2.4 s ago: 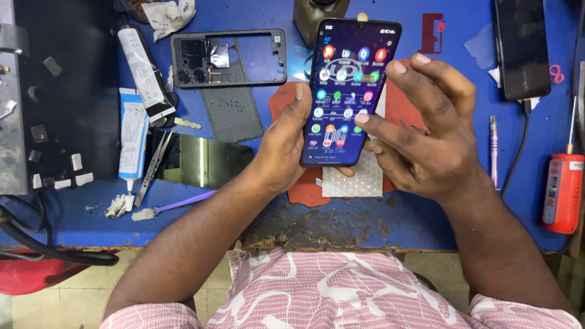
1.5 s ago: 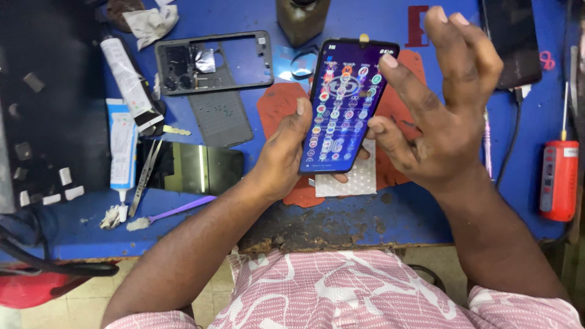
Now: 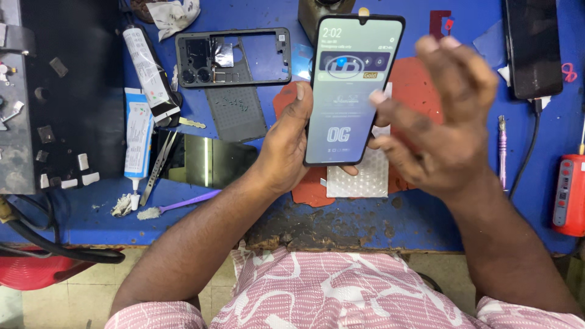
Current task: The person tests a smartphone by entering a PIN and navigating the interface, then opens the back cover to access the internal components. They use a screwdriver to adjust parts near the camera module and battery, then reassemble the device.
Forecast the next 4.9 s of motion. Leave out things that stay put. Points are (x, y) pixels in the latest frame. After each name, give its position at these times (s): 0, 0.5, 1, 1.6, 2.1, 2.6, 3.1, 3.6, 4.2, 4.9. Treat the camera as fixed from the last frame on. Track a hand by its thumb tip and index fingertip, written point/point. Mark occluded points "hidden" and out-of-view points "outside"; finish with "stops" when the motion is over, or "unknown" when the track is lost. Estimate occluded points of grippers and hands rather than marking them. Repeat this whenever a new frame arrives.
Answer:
smartphone with exposed battery: (353, 90) (352, 90) (351, 90) (324, 74) (327, 76) (387, 69) (352, 149) (451, 98) (422, 107) (346, 149)
white bubble wrap sheet: (360, 146) (360, 146) (360, 146) (360, 146) (360, 146) (360, 146) (360, 146) (362, 130) (338, 147) (342, 152)
left hand: (295, 85)/(361, 88) (292, 85)/(360, 88) (292, 84)/(358, 88) (273, 72)/(340, 76) (276, 79)/(350, 68) (300, 81)/(358, 69) (180, 132)/(217, 108) (330, 131)/(360, 112) (326, 176)/(330, 111) (188, 129)/(186, 120)
right hand: (368, 143)/(370, 108) (362, 155)/(356, 136) (365, 143)/(366, 114) (355, 162)/(336, 158) (391, 115)/(394, 93) (395, 114)/(405, 96) (380, 163)/(371, 150) (476, 127)/(485, 118) (451, 129)/(462, 122) (357, 181)/(354, 154)

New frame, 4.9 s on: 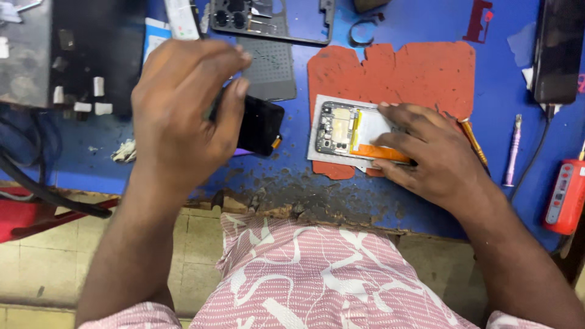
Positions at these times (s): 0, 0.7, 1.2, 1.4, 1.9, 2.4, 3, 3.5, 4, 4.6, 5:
dark phone frame with camera lenses: (271, 15) (273, 16) (273, 16) (268, 14) (340, 61) (377, 123) (373, 131) (370, 133) stops
left hand: (233, 80)/(240, 67) (240, 43)/(241, 2) (238, 42)/outside (232, 36)/outside (288, 89)/(318, 21) (343, 156)/(384, 95) (346, 169)/(368, 107) (337, 159)/(361, 112) (343, 161)/(367, 112) (340, 161)/(366, 113) (338, 165)/(361, 114)
right hand: (376, 170)/(379, 141) (376, 175)/(364, 125) (373, 177)/(367, 122) (372, 175)/(372, 114) (400, 148)/(408, 112) (375, 169)/(384, 126) (375, 170)/(365, 145) (372, 171)/(361, 145) (376, 171)/(365, 146) stops

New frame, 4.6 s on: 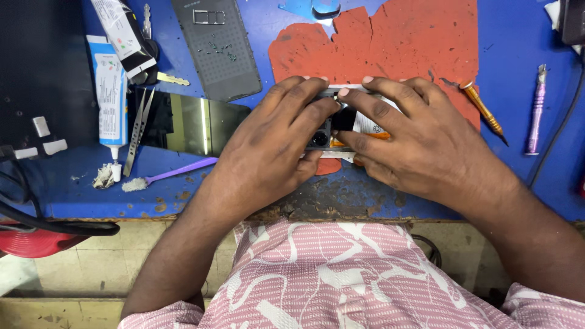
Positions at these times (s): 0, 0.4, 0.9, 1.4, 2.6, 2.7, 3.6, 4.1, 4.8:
left hand: (317, 154)/(333, 100) (316, 158)/(328, 101) (318, 160)/(327, 102) (318, 157)/(329, 99) (315, 167)/(314, 116) (317, 170)/(313, 119) (318, 164)/(321, 116) (319, 164)/(323, 115) (318, 164)/(317, 113)
right hand: (363, 162)/(347, 135) (366, 159)/(347, 134) (361, 162)/(344, 136) (361, 158)/(345, 133) (355, 175)/(342, 138) (353, 173)/(346, 135) (358, 170)/(354, 138) (359, 168)/(355, 138) (355, 173)/(350, 138)

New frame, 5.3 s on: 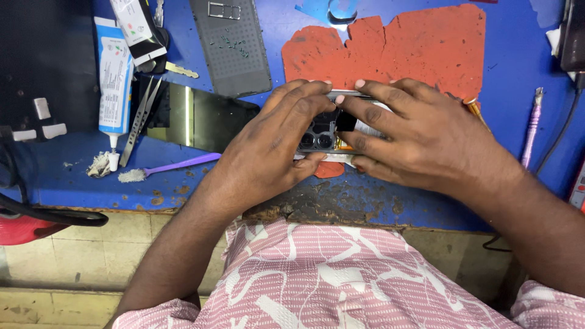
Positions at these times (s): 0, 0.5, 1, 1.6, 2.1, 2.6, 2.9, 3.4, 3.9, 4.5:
smartphone with exposed battery: (355, 126) (350, 128) (345, 130) (348, 130) (351, 129) (351, 128) (351, 129) (350, 131) (355, 132) (360, 112)
dark phone frame with camera lenses: (355, 124) (350, 126) (344, 126) (348, 129) (350, 127) (351, 127) (351, 129) (350, 130) (355, 132) (360, 108)
left hand: (322, 160)/(331, 106) (321, 159)/(327, 104) (316, 160)/(321, 101) (320, 163)/(324, 106) (322, 162)/(330, 105) (322, 162)/(330, 109) (319, 163)/(331, 111) (318, 166)/(332, 108) (318, 163)/(334, 116) (335, 122)/(342, 102)
right hand: (355, 160)/(352, 134) (354, 157)/(347, 135) (353, 169)/(342, 133) (353, 165)/(346, 136) (361, 171)/(350, 134) (355, 171)/(350, 152) (361, 167)/(349, 159) (358, 170)/(351, 155) (373, 169)/(353, 157) (367, 130)/(376, 113)

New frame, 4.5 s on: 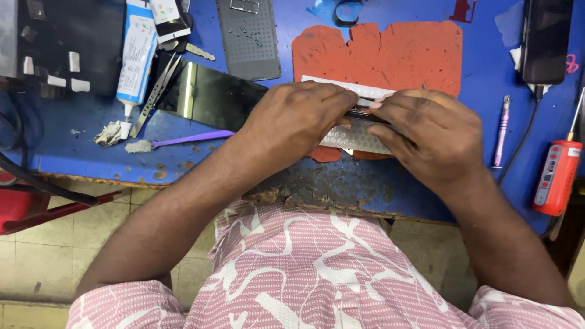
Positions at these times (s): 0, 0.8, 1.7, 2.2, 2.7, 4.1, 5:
smartphone with exposed battery: (364, 110) (358, 102) (387, 101) (395, 109) (383, 108) (330, 94) (382, 87)
dark phone frame with camera lenses: (364, 106) (357, 98) (387, 92) (395, 103) (384, 102) (331, 90) (382, 84)
left hand: (340, 119)/(347, 101) (341, 111)/(349, 84) (376, 102)/(377, 79) (365, 110)/(379, 96) (366, 116)/(376, 93) (276, 84)/(259, 69) (351, 91)/(325, 35)
right hand: (369, 127)/(379, 110) (359, 110)/(364, 94) (422, 95)/(441, 69) (406, 123)/(433, 87) (392, 118)/(419, 84) (385, 132)/(412, 107) (454, 107)/(488, 94)

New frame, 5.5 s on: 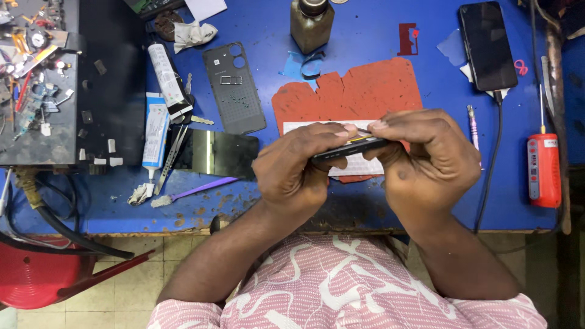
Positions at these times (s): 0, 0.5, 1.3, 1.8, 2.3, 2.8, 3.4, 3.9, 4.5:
smartphone with exposed battery: (349, 148) (342, 152) (312, 161) (342, 143) (331, 147) (327, 152) (316, 134) (318, 130) (319, 127)
dark phone frame with camera lenses: (349, 146) (342, 151) (312, 159) (342, 141) (331, 145) (327, 150) (315, 133) hidden hidden
left hand: (323, 152)/(341, 135) (324, 154)/(335, 141) (312, 162)/(300, 153) (343, 203)/(355, 208) (324, 144)/(327, 136) (316, 141)/(323, 137) (301, 134)/(312, 126) (308, 122)/(310, 106) (310, 119)/(309, 100)
right hand: (371, 126)/(380, 126) (371, 128)/(379, 136) (368, 140)/(363, 133) (366, 143)/(359, 102) (351, 151)/(360, 101) (348, 153)/(350, 109) (322, 189)/(337, 127) (343, 156)/(339, 122) (351, 156)/(359, 115)

